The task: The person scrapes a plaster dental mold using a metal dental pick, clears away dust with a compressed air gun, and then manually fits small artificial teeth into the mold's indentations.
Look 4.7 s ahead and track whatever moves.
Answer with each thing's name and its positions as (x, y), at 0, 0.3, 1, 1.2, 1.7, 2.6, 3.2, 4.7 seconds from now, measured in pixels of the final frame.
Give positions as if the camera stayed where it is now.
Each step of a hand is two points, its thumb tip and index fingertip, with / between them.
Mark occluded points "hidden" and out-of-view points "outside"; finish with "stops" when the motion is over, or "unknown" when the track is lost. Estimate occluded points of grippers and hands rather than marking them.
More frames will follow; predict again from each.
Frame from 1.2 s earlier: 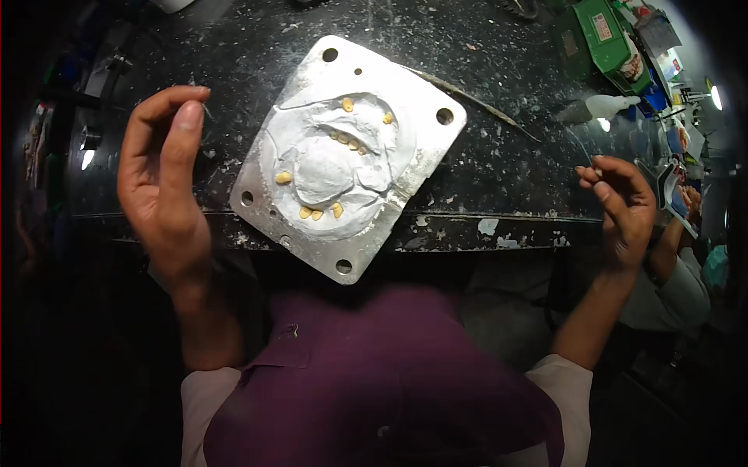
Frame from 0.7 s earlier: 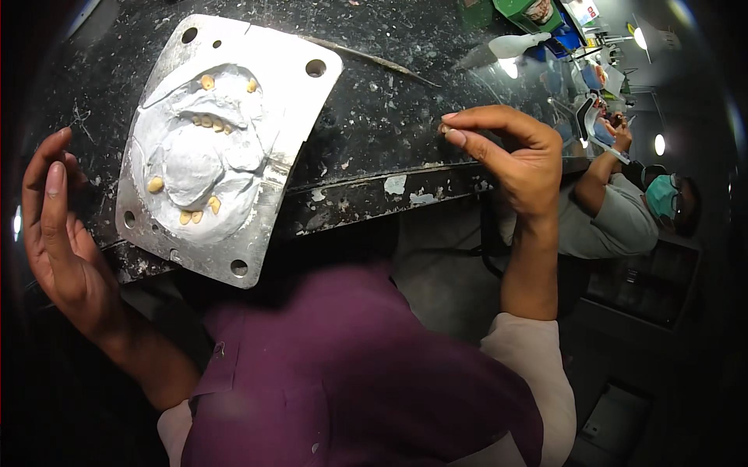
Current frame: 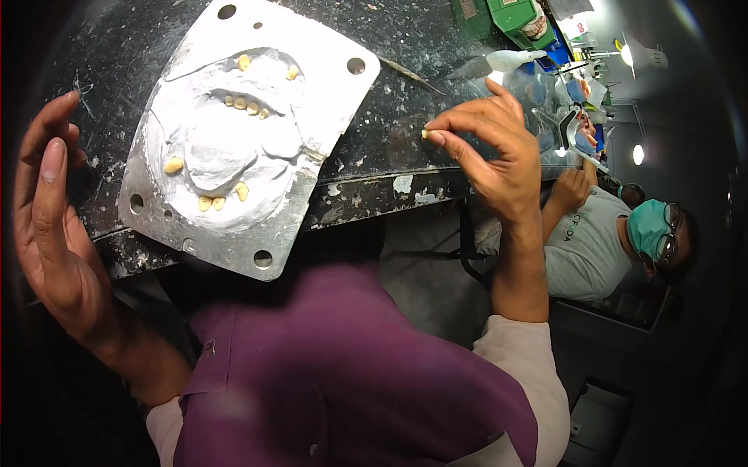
metal flask half with plaster mold and yellow teeth: (242, 138) (242, 138) (242, 138) (264, 129) (286, 130) (267, 129) (230, 149) (216, 100)
small yellow artificial tooth: (424, 134) (429, 130) (418, 113) (413, 106) (397, 84) (282, 46) (231, 60) (188, 47)
left hand: (44, 171)/(64, 114) (46, 161)/(69, 102) (177, 252)/(128, 67) (229, 271)/(170, 58) (255, 273)/(188, 61) (241, 282)/(153, 49) (211, 319)/(99, 79) (183, 143)/outside
right hand: (434, 135)/(435, 129) (438, 128)/(439, 122) (440, 129)/(441, 125) (441, 131)/(445, 126) (403, 82)/(406, 62) (281, 52)/(272, 12) (226, 71)/(205, 46) (323, 189)/(341, 157)

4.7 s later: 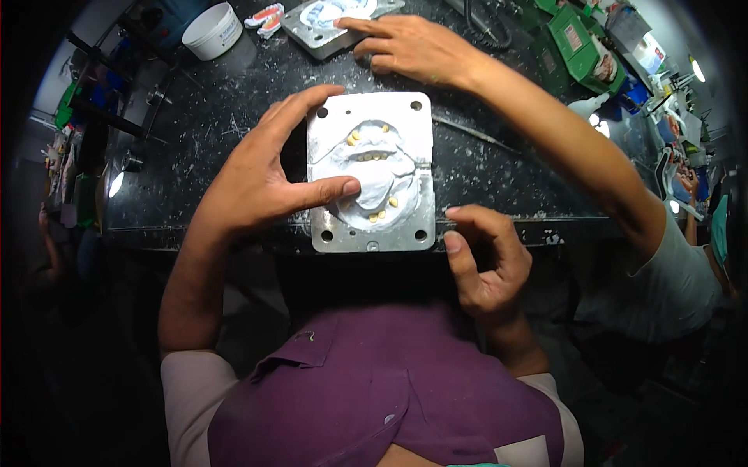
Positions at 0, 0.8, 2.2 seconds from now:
metal flask half with plaster mold and yellow teeth: (372, 172) (374, 185) (467, 170)
metal flask half with bluish plaster cast: (337, 18) (337, 18) (282, 100)
left hand: (354, 190)/(333, 91) (329, 163)/(318, 158) (238, 161)/(290, 36)
right hand: (444, 233)/(455, 210) (447, 176)/(460, 152) (500, 230)/(484, 119)

